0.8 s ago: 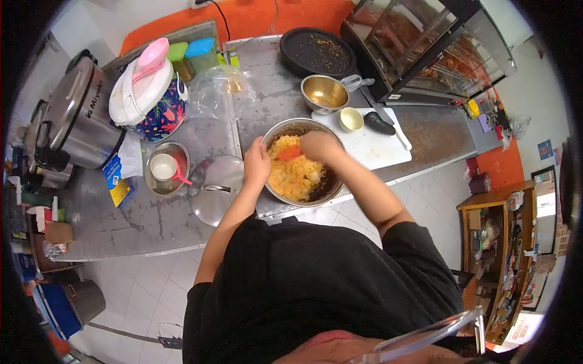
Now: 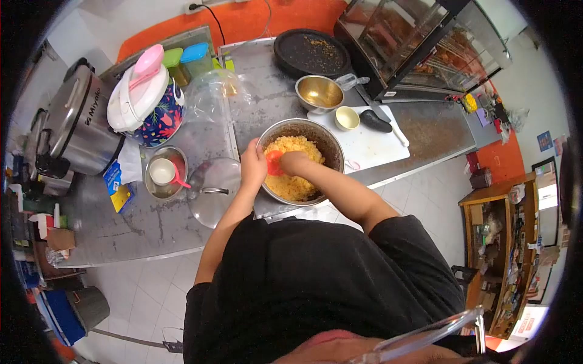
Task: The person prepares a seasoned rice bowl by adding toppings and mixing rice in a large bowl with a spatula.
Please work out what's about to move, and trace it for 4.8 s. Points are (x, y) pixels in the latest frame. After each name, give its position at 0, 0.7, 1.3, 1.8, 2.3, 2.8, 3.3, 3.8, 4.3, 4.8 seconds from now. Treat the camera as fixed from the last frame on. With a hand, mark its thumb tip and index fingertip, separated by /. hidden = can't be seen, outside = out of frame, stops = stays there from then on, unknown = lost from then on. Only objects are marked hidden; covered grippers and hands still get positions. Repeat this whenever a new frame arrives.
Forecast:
red plastic rice spatula: (275, 163) (278, 150) (310, 153) (293, 164) (304, 145) (293, 152) (279, 149) (313, 157) (288, 150) hidden
right hand: (285, 168)/(287, 168) (300, 153)/(301, 154) (322, 163)/(323, 160) (309, 160)/(315, 160) (309, 147)/(320, 143) (294, 168)/(304, 156) (297, 155)/(299, 155) (323, 166)/(323, 166) (304, 154)/(308, 162) (314, 150)/(318, 150)

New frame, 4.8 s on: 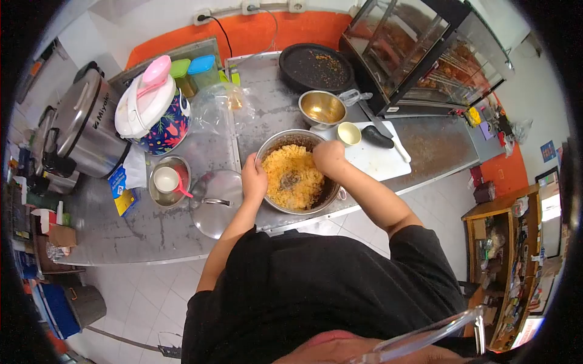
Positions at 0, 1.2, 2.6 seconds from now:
red plastic rice spatula: hidden (291, 171) (152, 243)
left hand: (258, 160)/(257, 155) (253, 172)/(249, 168) (125, 330)/(126, 330)
right hand: (314, 166)/(318, 165) (298, 168)/(302, 177) (100, 250)/(96, 239)

